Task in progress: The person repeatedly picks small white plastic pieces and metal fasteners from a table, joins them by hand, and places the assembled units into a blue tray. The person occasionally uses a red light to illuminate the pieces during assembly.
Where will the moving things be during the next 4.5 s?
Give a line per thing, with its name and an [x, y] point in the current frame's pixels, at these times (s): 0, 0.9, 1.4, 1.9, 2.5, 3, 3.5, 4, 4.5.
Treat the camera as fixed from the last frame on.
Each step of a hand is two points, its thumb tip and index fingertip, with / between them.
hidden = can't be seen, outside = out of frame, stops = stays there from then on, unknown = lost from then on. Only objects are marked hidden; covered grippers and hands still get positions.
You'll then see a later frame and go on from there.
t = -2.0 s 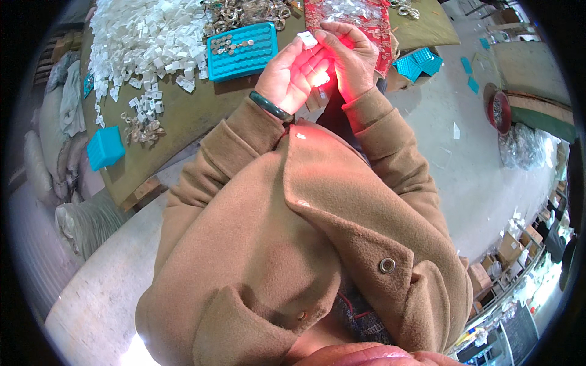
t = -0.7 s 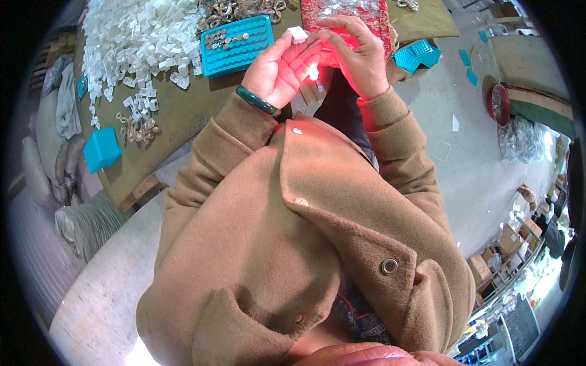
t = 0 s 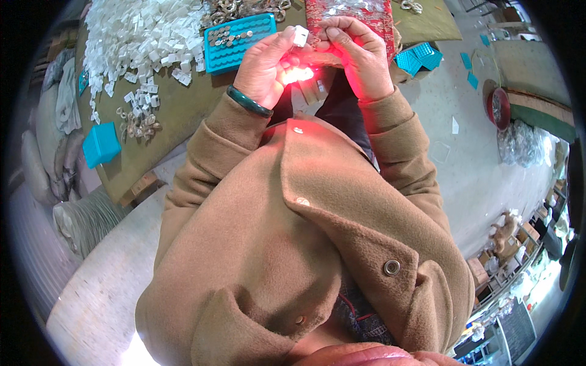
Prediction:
white battery case with LED charm: [300, 37] [263, 49] [245, 66] [221, 64] hidden hidden hidden hidden hidden
gold and clear LED charm: hidden hidden hidden hidden hidden [198, 41] [221, 43] [244, 49] [240, 56]
left hand: [284, 33]/[302, 33] [248, 47]/[266, 51] [232, 60]/[244, 65] [218, 69]/[216, 67] [139, 110]/[131, 104] [191, 52]/[194, 35] [220, 36]/[220, 33] [240, 41]/[240, 42] [239, 54]/[237, 55]
right hand: [332, 32]/[324, 25] [281, 51]/[277, 44] [257, 63]/[256, 60] [239, 48]/[234, 48] outside [199, 26]/[199, 16] [229, 29]/[220, 18] [253, 34]/[256, 35] [241, 50]/[245, 44]

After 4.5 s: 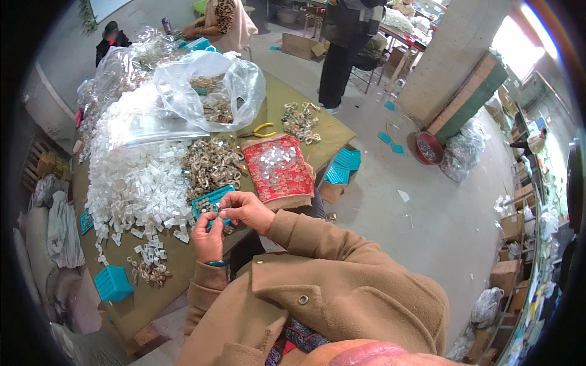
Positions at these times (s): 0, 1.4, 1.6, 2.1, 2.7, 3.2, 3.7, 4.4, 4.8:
gold and clear LED charm: [221, 218] [229, 236] [229, 241] [222, 228] [215, 233] [218, 237] [221, 230] hidden hidden
white hinged plastic battery case: hidden hidden hidden [212, 216] [196, 215] [194, 215] [197, 211] [197, 222] [207, 222]
left hand: [220, 216]/[219, 217] [185, 221]/[179, 221] [178, 217]/[178, 219] [207, 218]/[210, 213] [192, 223]/[195, 211] [197, 225]/[193, 212] [200, 222]/[198, 212] [188, 226]/[193, 221] [197, 228]/[205, 221]
right hand: [221, 214]/[222, 209] [219, 224]/[223, 222] [221, 226]/[224, 224] [209, 214]/[211, 211] [206, 216]/[205, 216] [204, 222]/[203, 222] [204, 220]/[203, 219] [208, 225]/[207, 217] [220, 230]/[221, 222]

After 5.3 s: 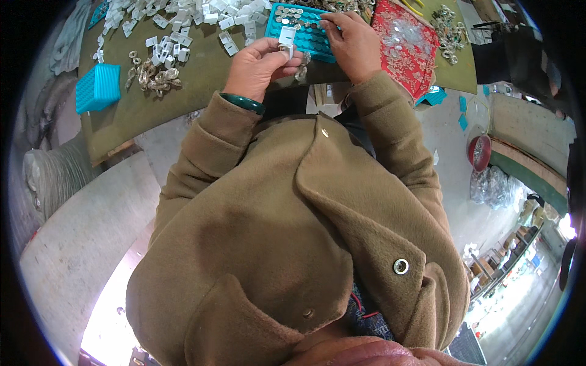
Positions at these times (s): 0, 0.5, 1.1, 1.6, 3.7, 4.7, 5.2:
gold and clear LED charm: [301, 69] [299, 71] [298, 72] [291, 73] hidden [324, 96] [320, 98]
white hinged plastic battery case: [287, 41] [290, 36] [294, 37] [290, 38] [313, 48] [318, 70] [342, 81]
small silver button cell batteries: [316, 26] [311, 25] [294, 43] [291, 48] [311, 58] hidden hidden
left hand: [285, 51]/[291, 45] [282, 41]/[291, 38] [287, 44]/[292, 37] [284, 45]/[289, 41] [294, 51]/[306, 49] [309, 61]/[317, 70] [337, 85]/[344, 80]
right hand: [324, 25]/[326, 19] [318, 24]/[320, 20] [304, 40]/[309, 31] [308, 43]/[304, 38] [319, 44]/[303, 41] [324, 81]/[321, 61] [392, 64]/[395, 61]

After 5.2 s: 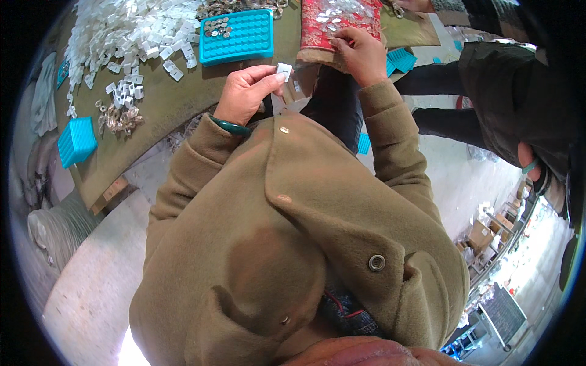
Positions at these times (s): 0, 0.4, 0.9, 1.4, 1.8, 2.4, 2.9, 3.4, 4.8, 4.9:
gold and clear LED charm: [266, 95] [264, 98] [269, 86] [247, 94] [234, 88] [232, 91] [233, 94] [228, 90] [230, 100] [230, 103]
white hinged plastic battery case: [284, 71] [281, 70] [276, 65] [255, 54] [233, 50] [235, 52] [237, 54] [233, 56] [237, 62] [237, 66]
small clear plastic tab: hidden hidden [335, 26] [265, 50] [254, 42] [244, 41] [243, 52] hidden hidden hidden
left hand: [278, 77]/[287, 70] [278, 72]/[285, 72] [268, 63]/[282, 66] [242, 52]/[260, 53] [220, 52]/[237, 48] [220, 57]/[237, 47] [223, 57]/[238, 53] [226, 57]/[235, 56] [226, 61]/[236, 63] [226, 64]/[236, 67]
right hand: [336, 39]/[340, 35] [325, 33]/[327, 31] [338, 24]/[334, 18] [271, 49]/[267, 43] [263, 39]/[256, 32] [257, 35]/[250, 39] [245, 50]/[241, 47] [249, 56]/[242, 49] [249, 58]/[244, 54] [249, 63]/[244, 58]

